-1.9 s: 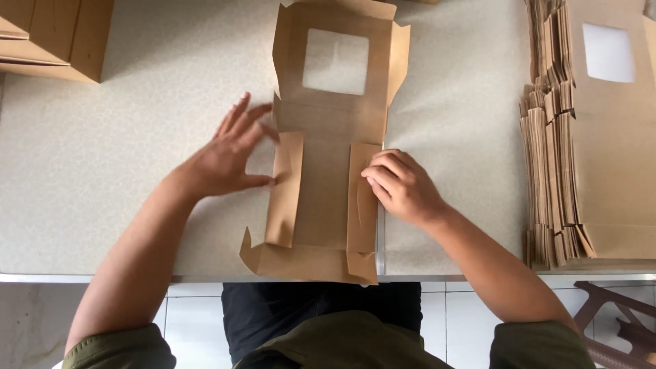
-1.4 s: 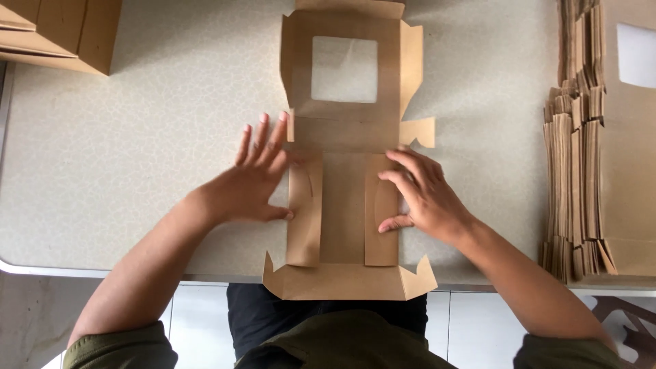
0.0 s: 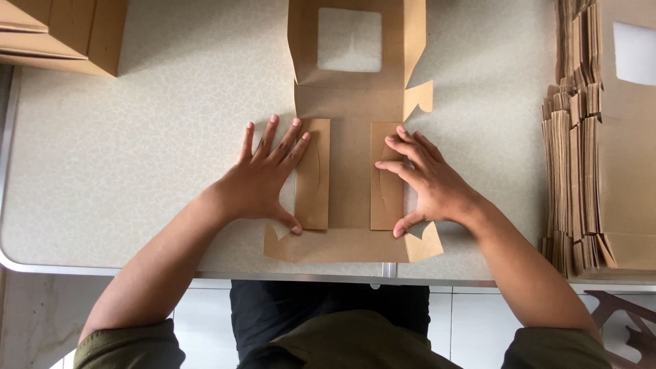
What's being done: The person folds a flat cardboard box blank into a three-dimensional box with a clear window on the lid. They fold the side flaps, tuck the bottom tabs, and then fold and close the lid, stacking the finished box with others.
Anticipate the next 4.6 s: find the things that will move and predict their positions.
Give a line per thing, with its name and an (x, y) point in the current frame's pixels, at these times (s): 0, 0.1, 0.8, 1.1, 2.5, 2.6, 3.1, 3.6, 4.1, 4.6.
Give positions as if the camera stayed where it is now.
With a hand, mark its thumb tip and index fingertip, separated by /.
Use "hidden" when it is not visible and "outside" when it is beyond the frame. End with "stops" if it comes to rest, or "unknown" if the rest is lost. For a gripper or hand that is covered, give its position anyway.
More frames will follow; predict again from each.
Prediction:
left hand: (309, 239)/(309, 137) (310, 237)/(309, 136) (305, 204)/(311, 128) (301, 192)/(308, 129) (322, 204)/(330, 162) (319, 200)/(320, 162) (293, 183)/(301, 138) (253, 304)/(264, 242) (267, 246)/(268, 218) (279, 238)/(280, 213)
right hand: (396, 243)/(378, 163) (395, 239)/(379, 161) (383, 183)/(386, 142) (380, 179)/(383, 144) (409, 193)/(378, 186) (407, 191)/(389, 185) (409, 195)/(402, 165) (418, 260)/(439, 236) (410, 247)/(415, 239) (397, 244)/(402, 235)

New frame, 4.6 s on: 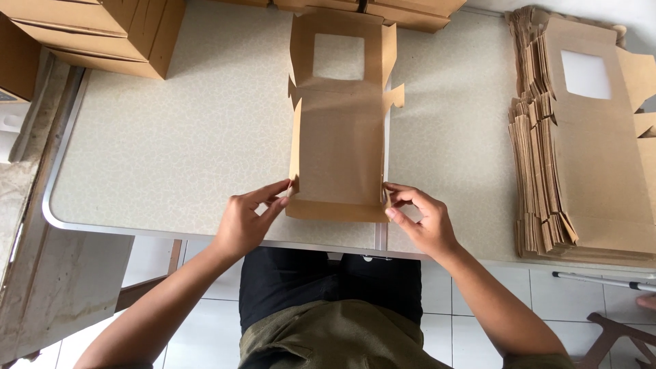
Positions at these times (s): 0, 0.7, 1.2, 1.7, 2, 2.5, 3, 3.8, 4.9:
left hand: (287, 200)/(288, 182) (300, 204)/(304, 189) (298, 199)/(309, 168) (296, 201)/(302, 160) (294, 199)/(298, 162) (278, 179)/(302, 155) (287, 170)/(292, 159) (269, 170)/(294, 167) (280, 166)/(288, 134)
right hand: (385, 210)/(389, 203) (377, 209)/(384, 199) (375, 202)/(381, 188) (383, 211)/(392, 177) (385, 206)/(399, 167) (411, 173)/(391, 165) (384, 172)/(387, 170) (403, 180)/(392, 187) (396, 174)/(387, 155)

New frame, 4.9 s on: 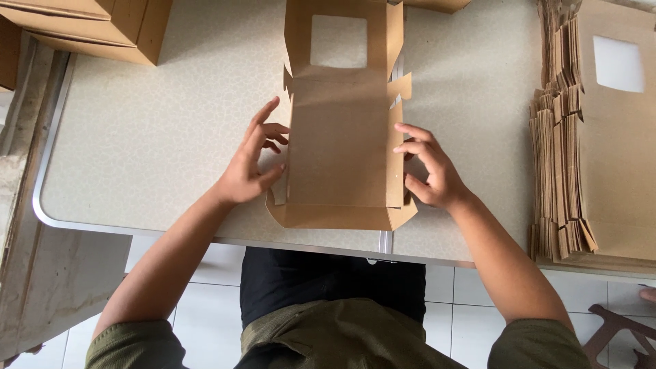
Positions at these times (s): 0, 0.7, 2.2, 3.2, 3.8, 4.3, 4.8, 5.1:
left hand: (280, 164)/(288, 131) (271, 221)/(273, 183) (291, 193)/(292, 175) (283, 184)/(286, 167) (276, 174)/(278, 165) stops
right hand: (404, 173)/(395, 153) (398, 234)/(412, 211) (384, 202)/(392, 198) (382, 202)/(393, 175) (392, 191)/(395, 179) (386, 194)/(386, 178) (385, 196)/(393, 188) (385, 184)/(395, 179)

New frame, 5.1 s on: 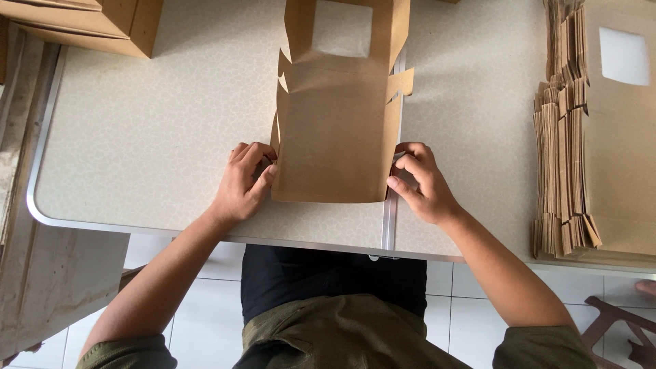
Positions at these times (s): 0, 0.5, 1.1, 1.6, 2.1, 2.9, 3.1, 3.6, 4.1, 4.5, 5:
brown cardboard box blank with window: (338, 92) (338, 92) (340, 96) (337, 95) (344, 94) (345, 94) (343, 92) (342, 97) (342, 96) (341, 97) (339, 110)
left hand: (276, 167)/(274, 162) (266, 157)/(269, 154) (280, 170)/(280, 160) (263, 158)/(273, 164) (287, 154)/(291, 164) (302, 159)/(286, 154) (291, 157)/(281, 130) (277, 144)/(268, 105) (280, 92)/(264, 78) (261, 80)/(289, 53) (272, 96)/(295, 72)
right hand: (387, 179)/(398, 175) (384, 180)/(395, 179) (385, 184)/(396, 182) (386, 184)/(396, 183) (396, 175)/(406, 167) (355, 205)/(355, 190) (357, 214)/(354, 191) (385, 167)/(408, 144) (416, 114)/(427, 97) (415, 93)/(402, 70) (410, 116)/(396, 77)

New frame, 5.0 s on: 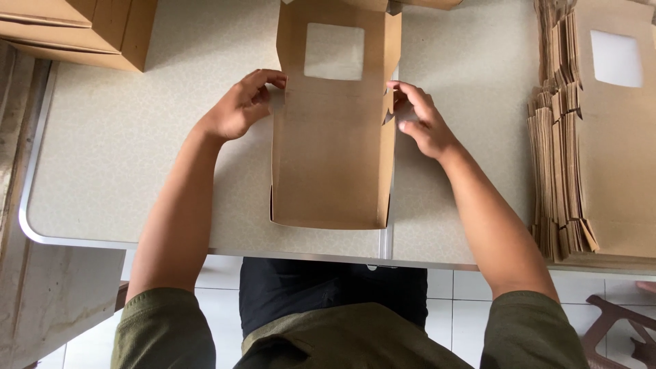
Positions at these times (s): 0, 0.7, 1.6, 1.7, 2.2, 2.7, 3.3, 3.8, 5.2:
brown cardboard box blank with window: (333, 119) (332, 123) (326, 130) (327, 130) (331, 134) (330, 125) (327, 119) (345, 124) (360, 124)
left hand: (266, 107)/(289, 82) (292, 141)/(280, 86) (283, 135)/(278, 86) (281, 130)/(279, 85) (276, 117)/(288, 88) (276, 101)/(294, 78) (268, 95)/(288, 79) (290, 104)/(311, 77) (306, 125)/(324, 129)
right hand: (405, 124)/(390, 85) (377, 148)/(388, 92) (387, 131)/(378, 114) (390, 132)/(378, 117) (388, 143)/(380, 120) (382, 132)/(380, 122) (379, 134)/(368, 133) (405, 112)/(397, 120) (415, 97)/(413, 109)

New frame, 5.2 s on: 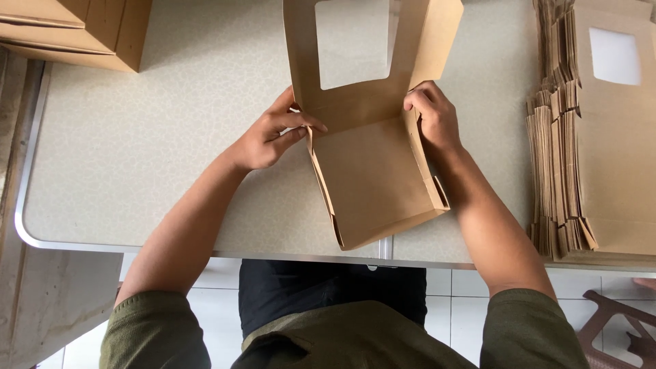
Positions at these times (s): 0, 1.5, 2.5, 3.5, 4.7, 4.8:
brown cardboard box blank with window: (359, 125) (362, 119) (352, 120) (352, 114) (350, 106) (351, 106)
left hand: (305, 127)/(323, 131) (312, 138)/(333, 124) (307, 128)/(329, 123) (300, 118)/(320, 107) (304, 112)/(290, 105) (304, 113)/(291, 107)
right hand: (414, 97)/(411, 109) (412, 97)/(410, 110) (401, 123)/(386, 125) (401, 115)/(389, 122) (397, 111)/(410, 111) (397, 111)/(409, 111)

